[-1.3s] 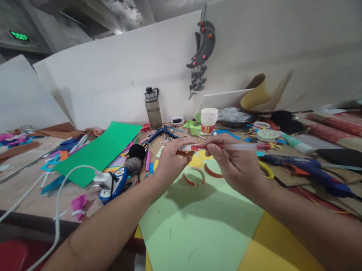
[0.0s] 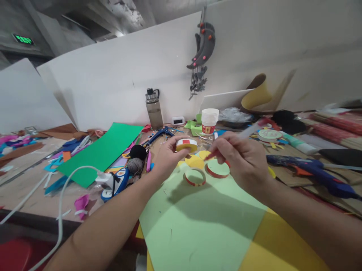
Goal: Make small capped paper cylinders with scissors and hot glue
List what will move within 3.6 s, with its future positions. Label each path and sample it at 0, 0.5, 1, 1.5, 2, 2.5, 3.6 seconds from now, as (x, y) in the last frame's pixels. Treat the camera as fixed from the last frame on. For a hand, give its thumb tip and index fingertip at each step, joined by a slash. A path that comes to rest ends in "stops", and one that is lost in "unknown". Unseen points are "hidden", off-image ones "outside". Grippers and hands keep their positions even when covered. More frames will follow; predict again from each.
red pen: (238, 139) (205, 200) (200, 202) stops
yellow-capped red and white paper cylinder: (186, 145) (182, 145) (188, 146) (199, 149) (198, 145) (197, 144) (218, 182)
white and pale green paper cylinder: hidden hidden hidden (191, 149) (188, 140) (180, 137) (188, 142)
left hand: (191, 150)/(189, 140) (185, 144)/(182, 140) (194, 148)/(187, 142) (201, 152)/(194, 145) (189, 146)/(186, 135) (181, 138)/(177, 131) (190, 149)/(185, 134)
right hand: (216, 139)/(211, 154) (197, 201)/(219, 212) (192, 160)/(193, 144) (197, 157)/(196, 142) (196, 154)/(198, 134) (192, 155)/(199, 136) (198, 158)/(190, 150)

